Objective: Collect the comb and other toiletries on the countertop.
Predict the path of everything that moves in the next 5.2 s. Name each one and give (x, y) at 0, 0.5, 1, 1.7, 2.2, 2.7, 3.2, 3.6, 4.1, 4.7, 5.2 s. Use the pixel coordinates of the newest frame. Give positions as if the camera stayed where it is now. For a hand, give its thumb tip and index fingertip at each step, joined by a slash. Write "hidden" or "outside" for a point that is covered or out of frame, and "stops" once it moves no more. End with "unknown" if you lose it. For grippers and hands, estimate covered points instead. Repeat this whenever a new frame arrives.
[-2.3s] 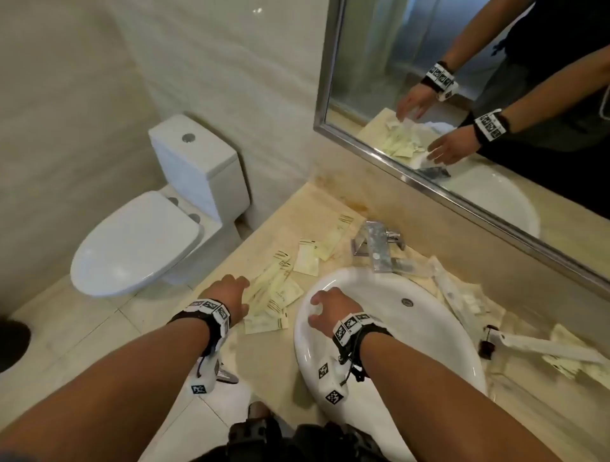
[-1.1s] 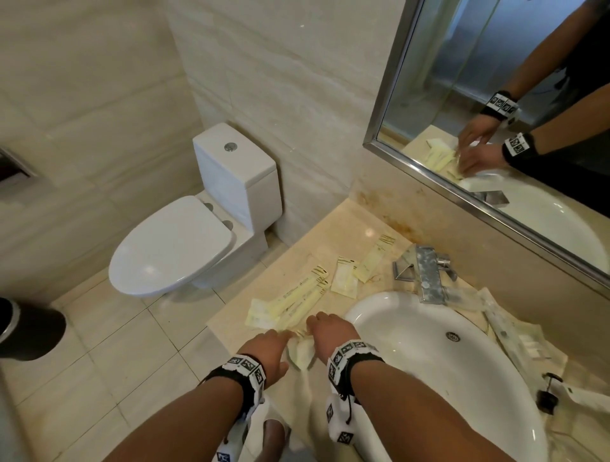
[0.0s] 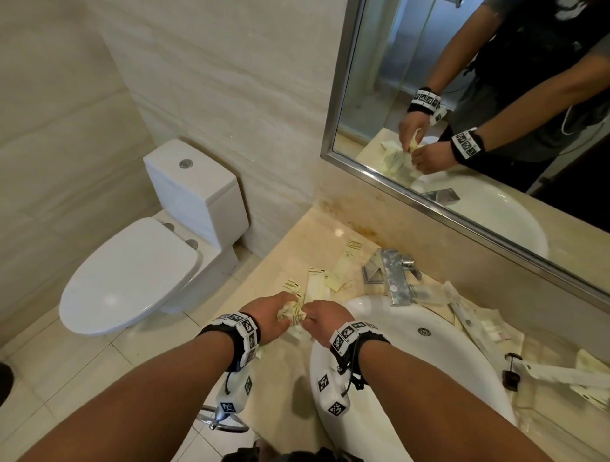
small pale yellow toiletry packets: (292, 311) (275, 299) (283, 292) (298, 294) (266, 302) (219, 299) (223, 305) (238, 301) (288, 301) (373, 304) (479, 343)
small pale yellow sachet: (316, 285) (317, 281) (321, 290) (317, 290) (274, 292) hidden hidden hidden hidden hidden hidden
small pale yellow sachet: (241, 341) (241, 341) hidden hidden hidden (230, 343) (240, 345) (248, 347) (313, 301) hidden hidden
left hand: (292, 318)/(293, 296) (267, 300)/(265, 297) (273, 294)/(274, 284) (298, 297)/(299, 286) (265, 291)/(257, 285) (211, 307)/(211, 292) (216, 310)/(215, 298) (231, 305)/(229, 293) (282, 301)/(283, 293) (360, 299)/(370, 299) (456, 347)/(465, 331)
right hand: (308, 316)/(307, 322) (319, 319)/(314, 300) (331, 299)/(326, 284) (322, 296)/(322, 292) (294, 312)/(288, 299) (253, 362)/(246, 333) (254, 351)/(252, 337) (250, 355)/(250, 340) (311, 308)/(306, 288) (387, 312)/(369, 288) (493, 343)/(500, 326)

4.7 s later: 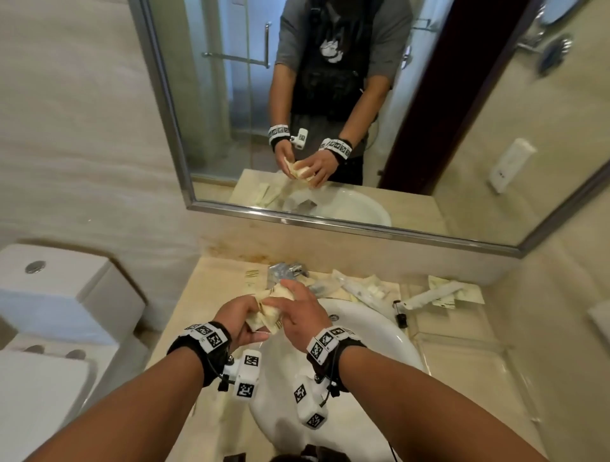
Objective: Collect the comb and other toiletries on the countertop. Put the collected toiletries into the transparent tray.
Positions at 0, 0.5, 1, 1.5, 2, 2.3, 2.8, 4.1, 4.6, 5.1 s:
small pale yellow toiletry packets: (270, 311) (347, 298) (420, 312) (477, 321) (489, 330) (483, 325) (474, 337) (476, 353) stops
left hand: (259, 312)/(268, 308) (337, 311)/(340, 296) (401, 298)/(409, 305) (485, 322)/(489, 323) (504, 314)/(485, 314) (473, 308)/(478, 303) (464, 325)/(476, 320) (483, 382)/(469, 330) (483, 376)/(474, 327) (484, 375)/(469, 336)
right hand: (285, 312)/(264, 300) (354, 294)/(360, 281) (432, 308)/(433, 304) (484, 315)/(477, 299) (494, 315)/(494, 318) (471, 341)/(484, 294) (471, 360)/(479, 306) (481, 372)/(481, 336) (475, 372)/(479, 331) (489, 371)/(482, 339)

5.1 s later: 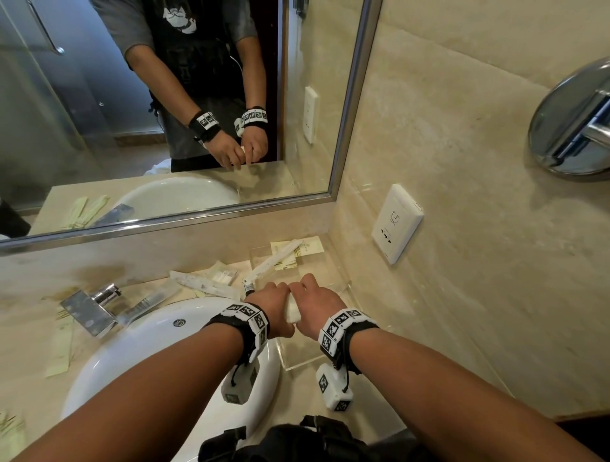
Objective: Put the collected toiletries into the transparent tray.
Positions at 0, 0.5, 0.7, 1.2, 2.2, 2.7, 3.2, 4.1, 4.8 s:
small pale yellow toiletry packets: (292, 308) (289, 303) (297, 297) (296, 310) (303, 313) (295, 307) (296, 314) stops
left hand: (296, 328)/(286, 295) (283, 325)/(274, 296) (295, 321)/(283, 291) (297, 328)/(278, 304) (284, 319)/(286, 301) (281, 346)/(297, 337) (280, 341)/(286, 330) (273, 341)/(293, 325) (275, 305)/(279, 291)
right hand: (305, 321)/(296, 293) (301, 306)/(316, 273) (295, 298)/(296, 296) (307, 303)/(307, 304) (314, 317)/(315, 307) (297, 317)/(308, 310) (306, 326)/(311, 311) (305, 306)/(313, 306) (306, 295)/(301, 295)

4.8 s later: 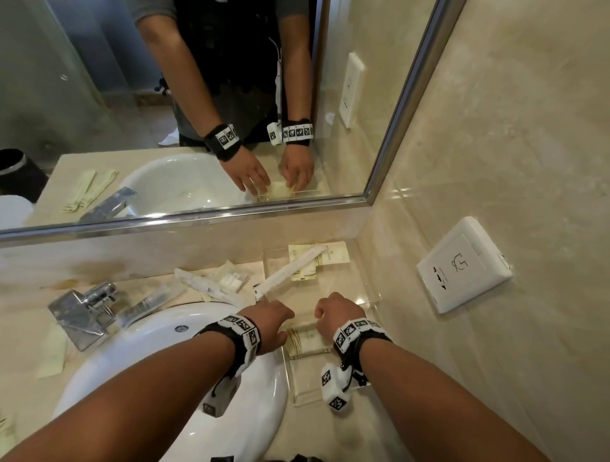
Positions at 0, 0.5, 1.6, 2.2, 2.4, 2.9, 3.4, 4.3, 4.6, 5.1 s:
flat yellow sachets: (318, 257) (318, 257) (318, 257) (313, 256) (313, 257) (313, 258) (314, 261) (241, 267) (235, 265) (243, 260)
white cotton swab packets: (232, 279) (232, 279) (232, 279) (232, 279) (232, 279) (232, 279) (232, 279) (223, 269) hidden hidden
long white wrapped toiletry: (291, 270) (291, 270) (300, 259) (307, 261) stops
left hand: (287, 331)/(293, 311) (297, 358)/(304, 342) (291, 290)/(293, 272) (298, 295)/(296, 278) (298, 296)/(297, 278) (287, 303)/(296, 278) (293, 299)/(295, 279) (225, 286)/(226, 274) (224, 278)/(214, 265) (225, 278)/(218, 268)
right hand: (324, 318)/(318, 316) (320, 360)/(332, 338) (299, 267)/(330, 242) (309, 267)/(331, 253) (315, 271)/(333, 253) (316, 267)/(326, 265) (317, 271)/(323, 259) (244, 265)/(249, 261) (239, 265)/(240, 258) (247, 264)/(249, 255)

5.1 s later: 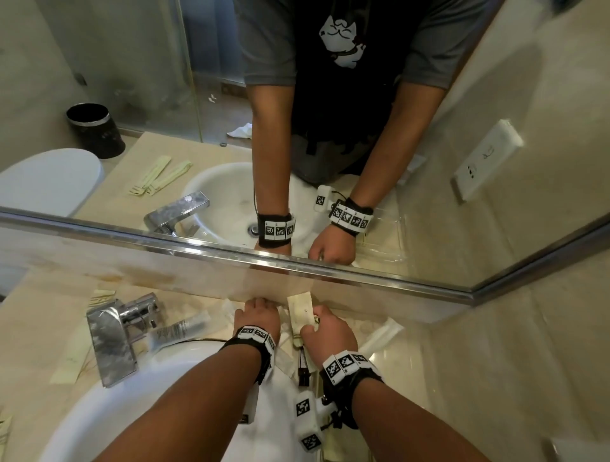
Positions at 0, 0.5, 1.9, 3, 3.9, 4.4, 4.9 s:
flat yellow sachets: (301, 315) (307, 316) (322, 374) (366, 394) outside outside outside
white cotton swab packets: hidden hidden (321, 346) (363, 368) outside outside outside
left hand: (271, 323)/(266, 306) (276, 321)/(280, 303) (323, 335)/(322, 334) (351, 362)/(344, 354) outside/(396, 429) outside/(394, 449) outside/(403, 453)
right hand: (307, 326)/(309, 312) (312, 327)/(313, 314) (329, 378)/(324, 377) (396, 365)/(372, 374) outside/(383, 446) (417, 460)/(415, 424) outside/(427, 431)

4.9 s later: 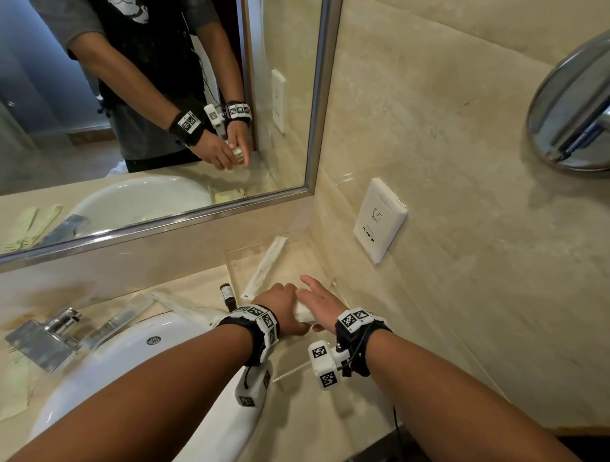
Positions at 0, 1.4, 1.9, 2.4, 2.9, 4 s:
white cotton swab packets: (303, 311) (309, 304) (308, 305) (309, 303) (307, 303) (287, 308)
left hand: (310, 325)/(294, 295) (282, 347)/(288, 328) (277, 343)/(285, 324) (276, 346)/(284, 326) (271, 350)/(278, 328) (274, 328)/(270, 326)
right hand: (296, 291)/(301, 273) (318, 302)/(321, 285) (314, 303)/(324, 296) (318, 299)/(323, 294) (319, 301)/(324, 290) (302, 306)/(301, 307)

